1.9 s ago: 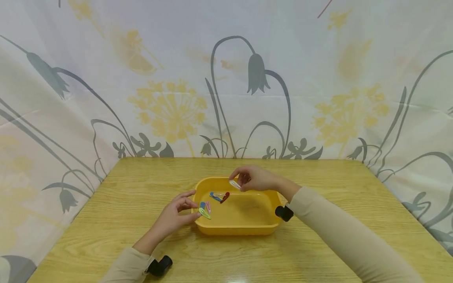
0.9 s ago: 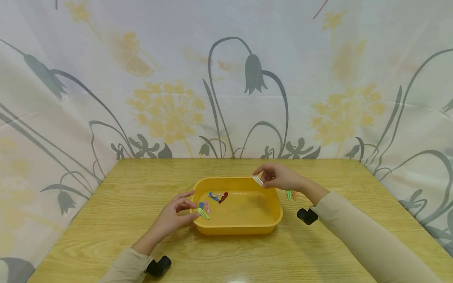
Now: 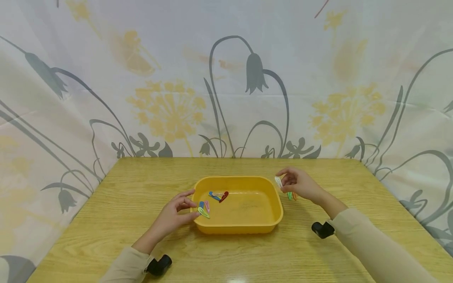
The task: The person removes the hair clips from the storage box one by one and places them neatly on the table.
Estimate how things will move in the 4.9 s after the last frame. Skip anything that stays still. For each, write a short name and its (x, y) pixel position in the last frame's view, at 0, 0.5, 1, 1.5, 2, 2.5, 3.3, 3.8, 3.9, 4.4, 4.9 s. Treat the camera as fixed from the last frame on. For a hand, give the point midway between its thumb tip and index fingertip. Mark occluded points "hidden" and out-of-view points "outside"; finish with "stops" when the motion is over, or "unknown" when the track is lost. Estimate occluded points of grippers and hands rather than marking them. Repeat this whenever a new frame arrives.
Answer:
white hair clip: (279, 182) (290, 185) (299, 188) (301, 191) stops
right hand: (279, 182) (291, 185) (300, 186) (301, 189) (302, 192) (301, 193) (296, 178) (288, 176) (286, 175) (272, 175) (256, 173)

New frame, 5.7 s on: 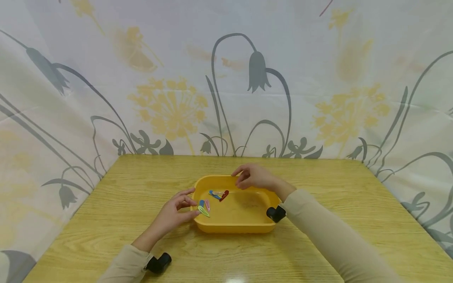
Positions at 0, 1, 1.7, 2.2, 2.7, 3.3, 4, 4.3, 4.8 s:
dark red hair clip: (224, 195) (223, 197) (223, 196) (225, 197) (227, 197) (228, 187) (240, 184) (248, 182) (261, 182)
right hand: (237, 181) (228, 194) (224, 193) (228, 197) (231, 195) (231, 187) (241, 183) (251, 182) (263, 181)

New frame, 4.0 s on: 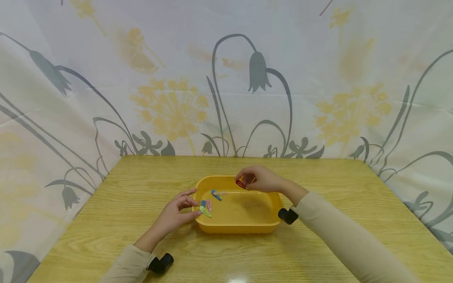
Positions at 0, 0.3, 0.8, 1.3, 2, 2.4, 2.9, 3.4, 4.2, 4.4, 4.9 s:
dark red hair clip: (241, 184) (250, 182) (262, 182) (275, 182) (291, 187) (301, 190) (310, 192) (309, 194) stops
right hand: (242, 183) (252, 182) (264, 181) (275, 182) (292, 187) (302, 189) (310, 190) (309, 192) (309, 193) (309, 189) (300, 179)

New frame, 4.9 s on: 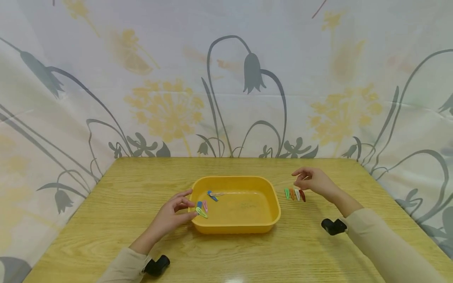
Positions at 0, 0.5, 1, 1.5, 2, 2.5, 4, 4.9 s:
right hand: (295, 179) (284, 176) (269, 174) (252, 174) (233, 179) (225, 186) (222, 200) (223, 198)

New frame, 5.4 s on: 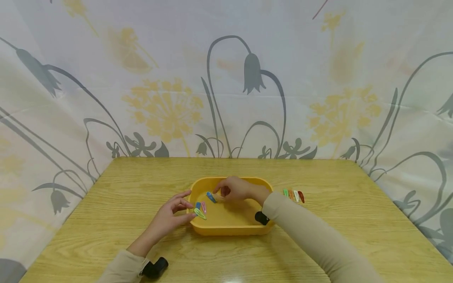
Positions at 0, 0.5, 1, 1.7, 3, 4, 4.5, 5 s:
beige hair clip: (219, 198) (221, 189) (232, 187) (253, 183) (290, 182) (309, 194) stops
right hand: (221, 195) (224, 188) (234, 186) (255, 181) (290, 179) (309, 191) (309, 193) (308, 195)

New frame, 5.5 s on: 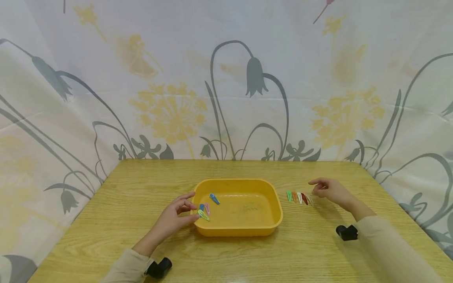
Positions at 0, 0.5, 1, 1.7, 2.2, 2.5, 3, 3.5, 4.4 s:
right hand: (311, 186) (304, 177) (288, 175) (264, 174) (248, 175) (236, 177) (223, 185) (218, 194) (214, 199)

